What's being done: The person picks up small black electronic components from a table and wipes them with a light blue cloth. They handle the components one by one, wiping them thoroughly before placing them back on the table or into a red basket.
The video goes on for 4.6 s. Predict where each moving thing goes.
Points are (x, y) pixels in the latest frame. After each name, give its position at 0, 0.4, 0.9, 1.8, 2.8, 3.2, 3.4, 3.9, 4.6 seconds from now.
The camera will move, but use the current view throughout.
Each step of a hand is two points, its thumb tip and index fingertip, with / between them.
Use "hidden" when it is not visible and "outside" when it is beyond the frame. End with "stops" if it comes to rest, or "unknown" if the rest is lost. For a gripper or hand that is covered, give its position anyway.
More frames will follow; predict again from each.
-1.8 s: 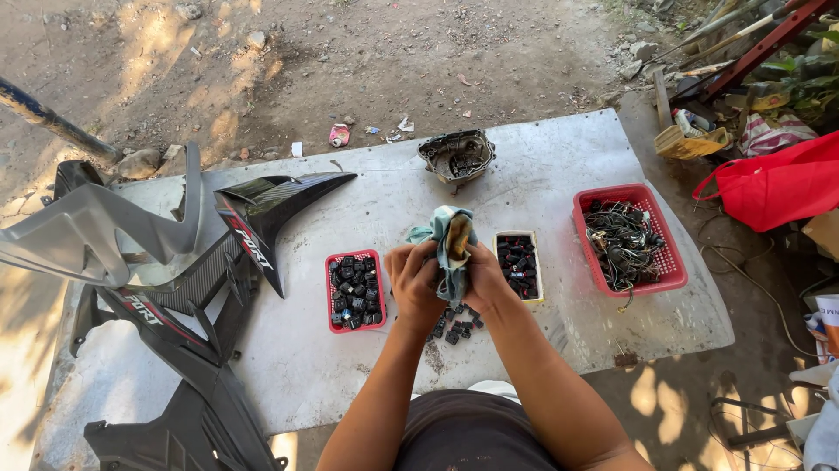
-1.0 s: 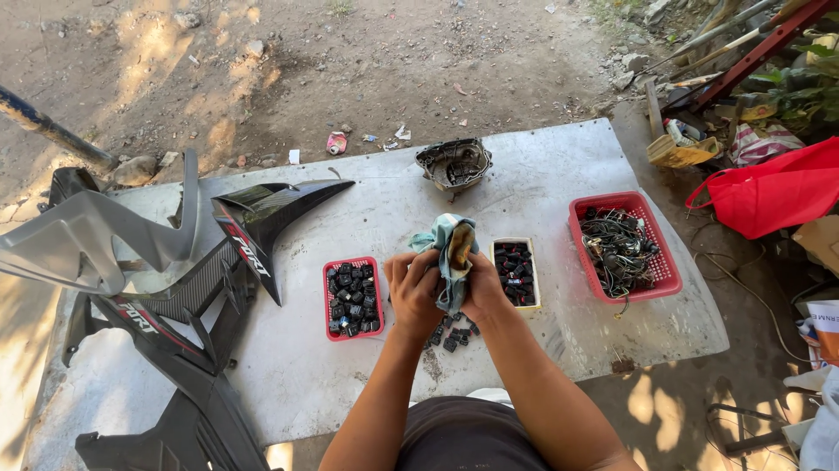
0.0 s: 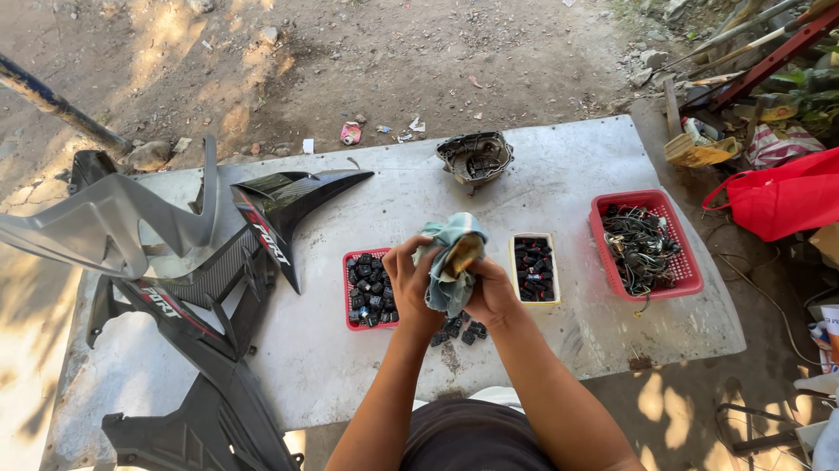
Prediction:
light blue stained cloth: (452, 259) (442, 266) (437, 267) (523, 276) (534, 330) (498, 327) (473, 331) (448, 336) (446, 336)
small black switch with red button: hidden hidden hidden (497, 263) (517, 301) hidden hidden hidden hidden
left hand: (456, 258)/(447, 253) (444, 261)/(436, 261) (430, 260)/(434, 254) (500, 262)/(498, 258) (518, 292)/(501, 293) (480, 292)/(483, 312) (454, 304)/(469, 320) (431, 358)/(436, 359) (431, 351)/(434, 350)
right hand: (467, 256)/(457, 250) (449, 262)/(451, 263) (445, 267)/(441, 265) (539, 258)/(519, 256) (531, 301)/(524, 304) (500, 303)/(495, 308) (468, 332)/(469, 318) (444, 339)/(449, 331) (439, 336)/(444, 332)

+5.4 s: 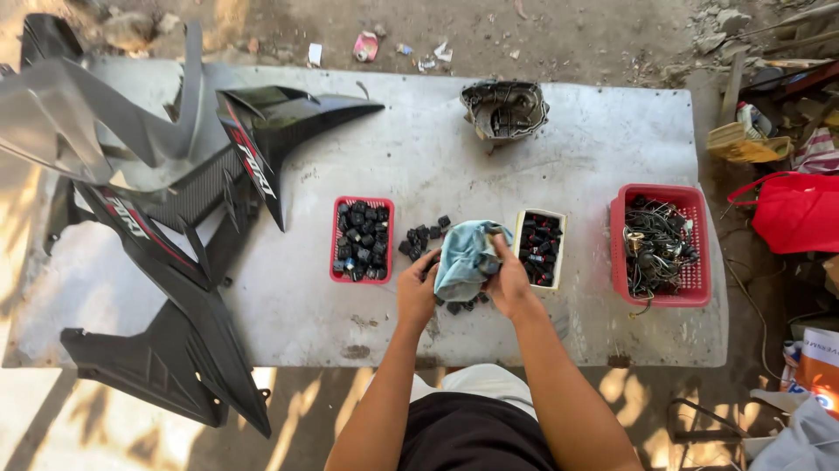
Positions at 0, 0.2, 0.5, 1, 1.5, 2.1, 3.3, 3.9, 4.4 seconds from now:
light blue stained cloth: (467, 258) (459, 253) (465, 260) (509, 269) (511, 277) (507, 279) (502, 267) (508, 265) (530, 265)
small black switch with red button: (431, 266) hidden hidden hidden hidden hidden hidden (491, 260) (496, 262)
left hand: (439, 265)/(441, 251) (458, 257)/(463, 236) (459, 260)/(468, 250) (497, 268)/(504, 265) (503, 281)/(503, 286) (502, 274)/(492, 288) (486, 256)/(494, 241) (500, 258)/(502, 245) (514, 263)/(518, 247)
right hand: (496, 228)/(483, 235) (462, 247)/(465, 243) (474, 255)/(469, 244) (504, 261)/(506, 249) (495, 263)/(506, 254) (484, 275)/(497, 265) (493, 248)/(492, 247) (496, 248)/(497, 247) (512, 248)/(518, 259)

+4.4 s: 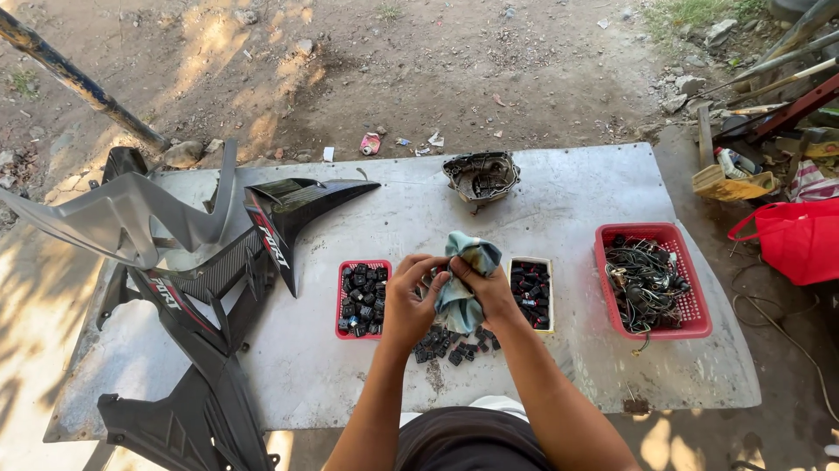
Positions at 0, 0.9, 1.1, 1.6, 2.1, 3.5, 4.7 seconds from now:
light blue stained cloth: (465, 276) (460, 269) (457, 277) (460, 285) (467, 254) (450, 281) (449, 283)
left hand: (449, 273)/(451, 260) (437, 264)/(435, 249) (435, 264)/(438, 249) (436, 271)/(448, 255) (432, 272)/(422, 249) (440, 279)/(437, 268) (444, 284)/(439, 275)
right hand: (448, 262)/(455, 272) (451, 258)/(455, 259) (461, 243)/(452, 251) (448, 268)/(450, 266) (476, 235)/(473, 231) (446, 282)/(447, 271) (443, 283)/(444, 270)

